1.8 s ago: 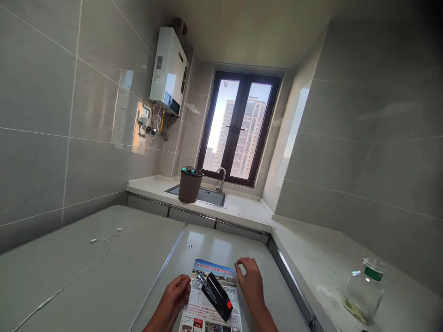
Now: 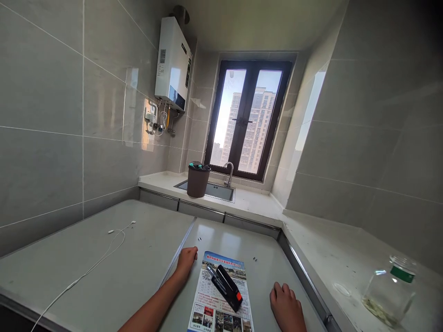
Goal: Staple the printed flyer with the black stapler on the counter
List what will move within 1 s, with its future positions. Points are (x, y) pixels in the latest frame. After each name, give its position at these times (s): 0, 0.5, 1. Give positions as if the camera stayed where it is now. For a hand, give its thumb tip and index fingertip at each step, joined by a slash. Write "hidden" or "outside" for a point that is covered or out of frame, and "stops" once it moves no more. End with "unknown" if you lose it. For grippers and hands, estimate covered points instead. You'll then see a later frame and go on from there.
left hand: (198, 248)/(197, 258) (200, 247)/(205, 245) (198, 267)/(196, 270)

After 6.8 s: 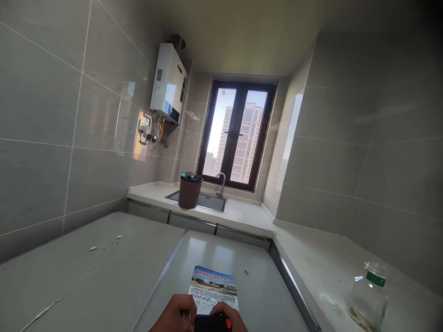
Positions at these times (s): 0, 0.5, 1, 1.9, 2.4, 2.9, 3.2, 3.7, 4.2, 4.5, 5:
black stapler: (212, 323) (219, 313) (249, 291) (262, 303) (261, 309) (256, 314) (255, 319) (236, 324) stops
printed flyer: (214, 296) (214, 296) (214, 306) (214, 319) (214, 319) (215, 315) (212, 312) stops
left hand: (198, 329)/(191, 327) (200, 322)/(193, 318) (197, 308)/(195, 321) outside/(209, 307) outside/(209, 305) (202, 331)/(208, 306) (202, 331)/(206, 304) outside/(206, 305) stops
right hand: outside/(211, 317) (223, 317)/(224, 299) (256, 290)/(252, 283) (264, 302)/(266, 296) (262, 310)/(263, 299) (258, 316)/(255, 304) (257, 320)/(253, 309) (241, 328)/(230, 310) (240, 330)/(225, 311) outside/(223, 312) outside/(223, 313)

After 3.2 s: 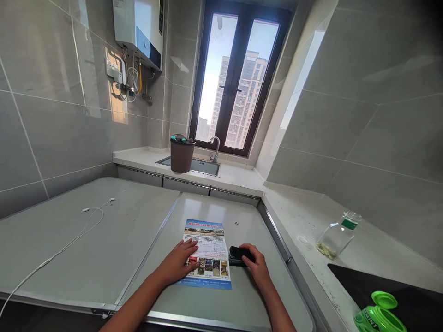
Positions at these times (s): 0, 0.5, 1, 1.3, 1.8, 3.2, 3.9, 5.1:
black stapler: (242, 255) (226, 260) (224, 260) (224, 260) (224, 261) (228, 244) (182, 236) (182, 236)
printed flyer: (206, 253) (204, 253) (204, 253) (204, 253) (204, 254) (237, 266) (185, 252) (185, 252)
left hand: (197, 265)/(200, 248) (199, 270)/(201, 248) (199, 272)/(201, 248) (200, 272)/(202, 249) (199, 272)/(201, 249) (187, 238)/(186, 246) (184, 237)/(184, 246) (162, 232)/(163, 244)
right hand: (243, 256)/(240, 249) (230, 262)/(221, 251) (229, 263)/(217, 252) (230, 265)/(215, 253) (234, 270)/(215, 253) (236, 250)/(226, 230) (234, 230)/(233, 223) (244, 239)/(244, 245)

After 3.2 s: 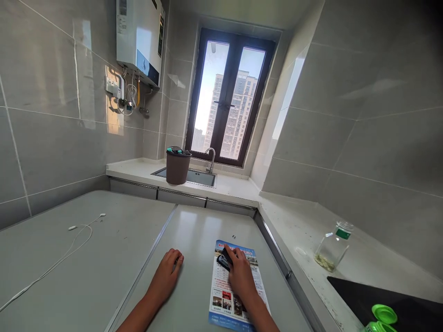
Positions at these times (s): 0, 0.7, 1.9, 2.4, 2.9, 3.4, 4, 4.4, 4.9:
black stapler: (226, 260) (178, 253) stops
printed flyer: (237, 284) (181, 272) stops
left hand: (183, 255)/(182, 265) (180, 254)/(180, 264) (157, 250)/(157, 264) (157, 255)/(151, 267) (158, 254)/(151, 267) (162, 256)/(152, 266) (163, 256)/(153, 267) (163, 257)/(153, 268) (162, 260)/(153, 271)
right hand: (235, 266)/(224, 244) (232, 244)/(230, 237) (243, 253)/(243, 260) (249, 258)/(250, 265) stops

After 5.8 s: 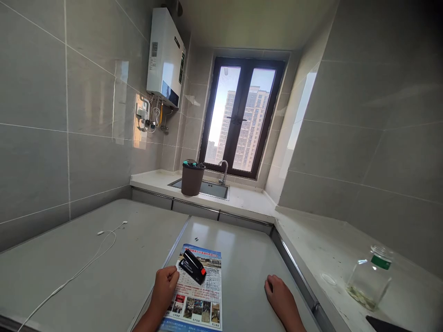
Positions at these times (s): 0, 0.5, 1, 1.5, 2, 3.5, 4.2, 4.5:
left hand: (178, 273)/(170, 283) (180, 269)/(170, 283) (179, 273)/(170, 281) (185, 265)/(177, 285) (188, 270)/(196, 269) (190, 272)/(195, 267) (185, 267)/(177, 285) (187, 268)/(175, 288)

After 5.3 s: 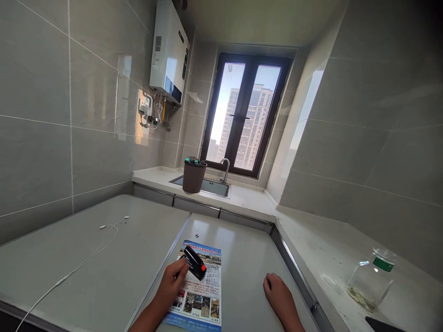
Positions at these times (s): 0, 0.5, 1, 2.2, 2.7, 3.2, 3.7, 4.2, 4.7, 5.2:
black stapler: (195, 263) (195, 263) (195, 263) (199, 265) (214, 268) (209, 270) (208, 271) stops
left hand: (189, 265)/(186, 280) (188, 270)/(180, 284) (184, 273)/(178, 280) (183, 269)/(180, 276) (191, 269)/(190, 271) (192, 279)/(196, 263) (191, 278)/(196, 267) stops
right hand: (266, 279)/(267, 287) (266, 279)/(267, 287) (267, 279)/(266, 287) (203, 273)/(202, 266) (217, 273)/(216, 264) (215, 275)/(214, 263) (214, 276)/(211, 264) (213, 276)/(210, 265) (227, 266)/(224, 282) (225, 267)/(228, 285)

